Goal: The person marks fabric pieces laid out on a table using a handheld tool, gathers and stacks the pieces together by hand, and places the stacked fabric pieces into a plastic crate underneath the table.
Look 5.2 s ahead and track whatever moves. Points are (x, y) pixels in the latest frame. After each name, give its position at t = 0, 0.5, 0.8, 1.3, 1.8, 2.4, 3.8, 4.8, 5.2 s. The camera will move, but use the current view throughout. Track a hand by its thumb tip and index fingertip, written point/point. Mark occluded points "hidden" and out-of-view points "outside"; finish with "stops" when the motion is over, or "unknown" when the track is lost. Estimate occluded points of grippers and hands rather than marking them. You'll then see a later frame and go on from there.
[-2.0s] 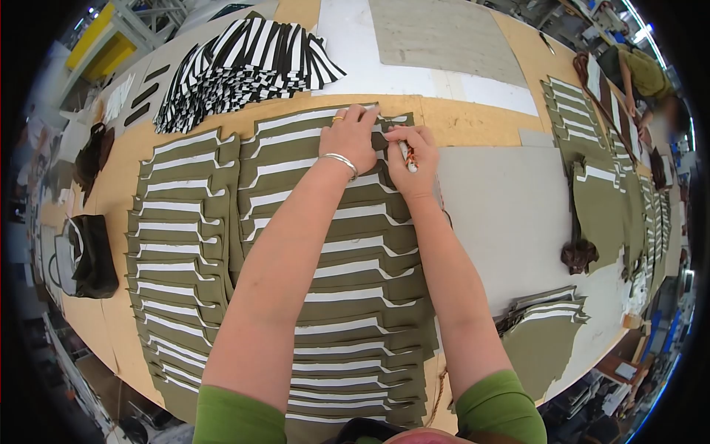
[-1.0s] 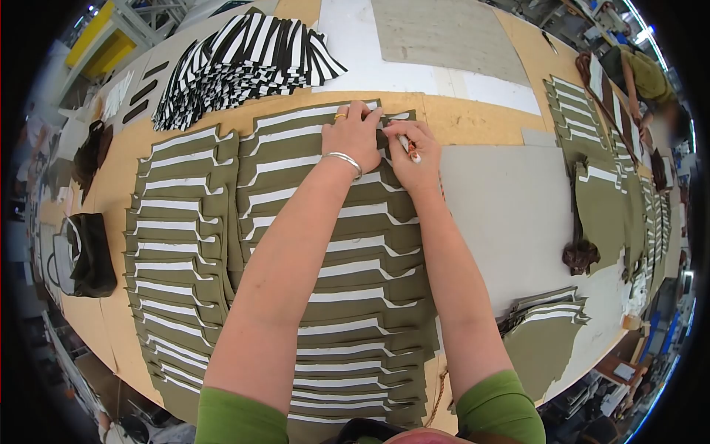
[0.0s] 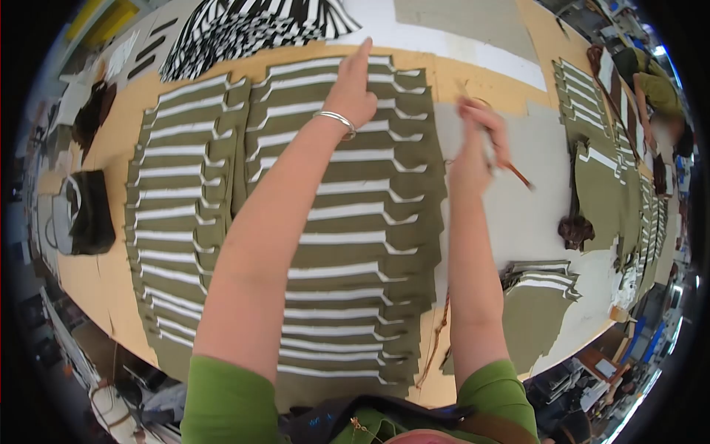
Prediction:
white pen-like tool with orange cord: (479, 115) (405, 385) (311, 389) (305, 391) (301, 388) (304, 381) (304, 367) (292, 342) (291, 325)
left hand: (365, 95)/(371, 45) (261, 375)/(261, 363) (271, 396)/(269, 387) (271, 394)/(263, 378) (270, 391)/(259, 377) (267, 379)/(253, 365) (275, 372)/(259, 361) (265, 348)/(245, 330) (269, 331)/(245, 311)
right hand: (465, 115)/(468, 113) (376, 364)/(378, 364) (288, 383)/(283, 380) (288, 382)/(284, 382) (283, 377)/(279, 377) (285, 368)/(281, 369) (287, 356)/(282, 358) (273, 330)/(270, 334) (273, 311)/(269, 314)

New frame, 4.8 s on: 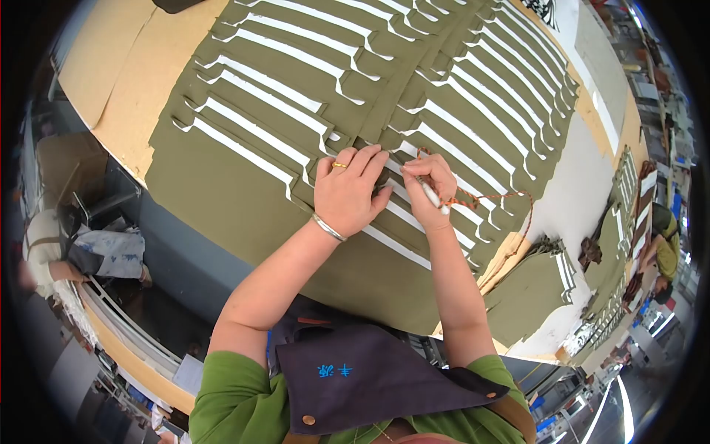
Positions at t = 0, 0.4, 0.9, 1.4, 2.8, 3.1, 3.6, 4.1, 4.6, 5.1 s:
white pen-like tool with orange cord: (430, 193) (443, 174) (452, 150) (454, 159) (474, 113) (494, 114) (502, 96) (499, 77) (505, 57) (522, 63)
left hand: (385, 188)/(385, 153) (402, 171)/(405, 132) (412, 149)/(413, 111) (418, 146)/(416, 106) (441, 107)/(445, 72) (445, 103)/(450, 67) (459, 86)/(462, 52) (467, 71)/(471, 41) (474, 55)/(475, 28) (476, 42)/(473, 20)
right hand: (405, 173)/(409, 173) (422, 153)/(426, 151) (428, 129)/(431, 125) (432, 144)/(431, 142) (454, 96)/(454, 91) (466, 95)/(470, 93) (476, 77)/(478, 75) (482, 61)/(483, 57) (488, 44)/(489, 39) (501, 45)/(503, 43)

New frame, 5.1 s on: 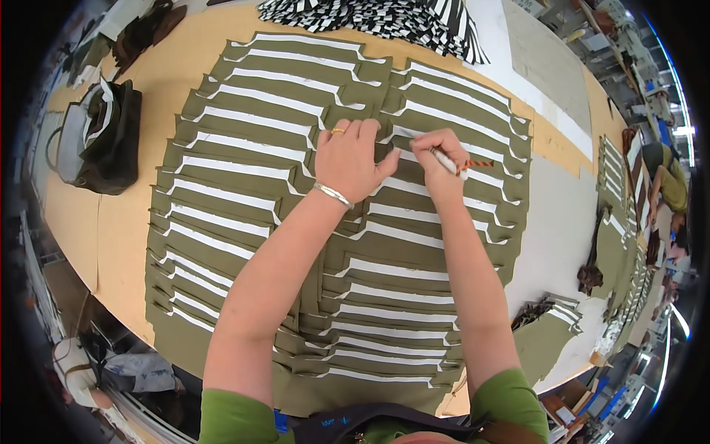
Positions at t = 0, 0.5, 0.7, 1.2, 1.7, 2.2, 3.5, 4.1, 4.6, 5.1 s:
white pen-like tool with orange cord: (445, 161) (432, 139) (430, 144) (447, 103) (441, 109) (438, 88) (602, 272) (543, 347) (497, 385) (497, 385)
stack of olive fabric pieces with white strips: (413, 222) (413, 222) (413, 222) (413, 222) (413, 222) (413, 222) (413, 222) (413, 222) (366, 354) (370, 341)
left hand: (386, 158)/(375, 129) (398, 145)/(395, 115) (398, 146)/(394, 114) (401, 113)/(397, 87) (401, 112)/(397, 88) (410, 98)/(395, 70) (417, 109)/(397, 56) (383, 381)/(392, 372) (362, 386)/(368, 385) (373, 359)/(376, 356)
right hand: (415, 148)/(416, 147) (414, 131)/(409, 126) (414, 136)/(408, 132) (421, 91)/(420, 90) (419, 100)/(416, 97) (415, 81)/(412, 78) (608, 259)/(605, 246) (529, 419)/(529, 418) (399, 393)/(406, 380) (410, 362)/(418, 356)

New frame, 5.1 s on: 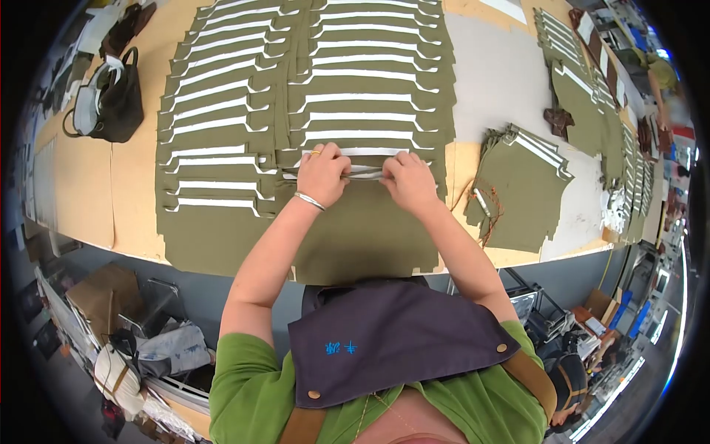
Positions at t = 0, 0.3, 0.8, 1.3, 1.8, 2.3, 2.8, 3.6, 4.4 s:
stack of olive fabric pieces with white strips: (361, 211) (360, 202) (367, 178) (367, 161) (370, 135) (374, 109) (372, 104) (357, 73) (506, 176)
left hand: (344, 180)/(344, 171) (344, 159)/(342, 148) (349, 125)/(345, 112) (351, 100)/(353, 80) (356, 69)/(353, 54) (359, 28)/(356, 13) (362, 9)/outside (375, 34)/(364, 11) (463, 187)/(470, 166)
right hand: (383, 185)/(387, 174) (381, 164)/(388, 152) (386, 132)/(390, 118) (396, 103)/(397, 85) (400, 71)/(399, 55) (403, 29)/(404, 10) (411, 12)/(411, 1) (417, 14)/outside (620, 241)/(639, 194)

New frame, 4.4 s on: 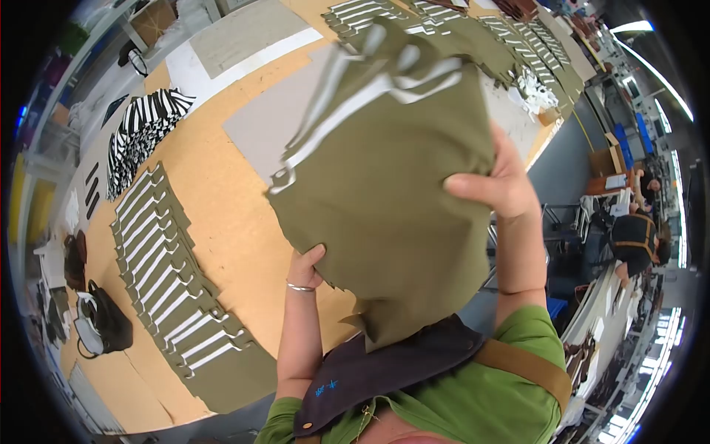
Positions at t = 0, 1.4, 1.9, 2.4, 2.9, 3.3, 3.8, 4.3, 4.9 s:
white pen-like tool with orange cord: hidden (359, 247) (341, 261) (319, 278) (326, 278) stops
stack of olive fabric pieces with white strips: (388, 183) (417, 193) (427, 188) (429, 187) (430, 189) (426, 189) (431, 192) (480, 233) (448, 168)
left hand: (319, 249)/(324, 222) (266, 288)/(251, 283) (392, 230)/(371, 214) (352, 272)/(335, 269) (419, 264)/(409, 266) (411, 254)/(384, 245) (444, 241)/(431, 234) (484, 284)/(479, 250) (443, 237)/(436, 229)
right hand: (447, 186)/(440, 106) (455, 171)/(469, 144) (456, 212)/(448, 183) (451, 203)/(439, 198) (450, 255)/(435, 235) (452, 264)/(442, 243) (473, 229)/(460, 240) (524, 218)/(508, 202) (493, 188)/(486, 176)

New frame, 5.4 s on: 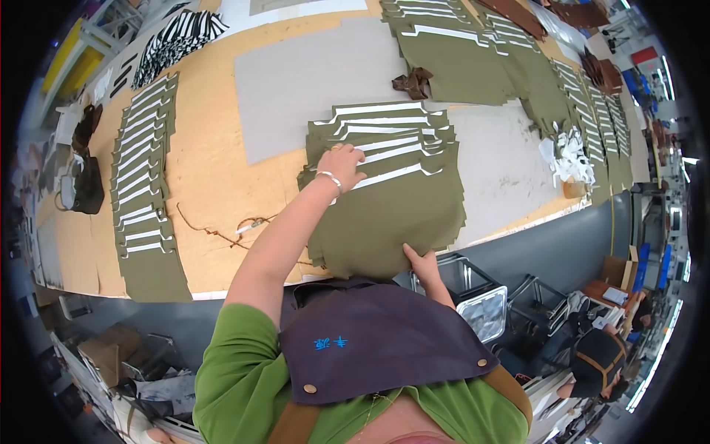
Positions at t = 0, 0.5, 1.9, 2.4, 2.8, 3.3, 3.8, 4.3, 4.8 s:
white pen-like tool with orange cord: (246, 226) (246, 226) (246, 226) (262, 267) (278, 269) (233, 325) (220, 285) (246, 341) (241, 291)
stack of olive fabric pieces with white strips: (386, 205) (386, 201) (376, 179) stops
left hand: (364, 175)/(356, 159) (366, 166)/(358, 157) (301, 214)/(275, 185) (270, 269)/(261, 263) (272, 288)/(257, 266) (218, 341)/(226, 338) (229, 308)/(234, 307) (224, 312)/(231, 312) (240, 308)/(243, 301)
right hand: (405, 246)/(409, 244) (406, 247)/(404, 246) (355, 244)/(358, 243) (291, 283)/(293, 273) (270, 255)/(267, 263) (252, 288)/(263, 279) (216, 306)/(216, 294) (258, 324)/(256, 317) (255, 292)/(257, 285)

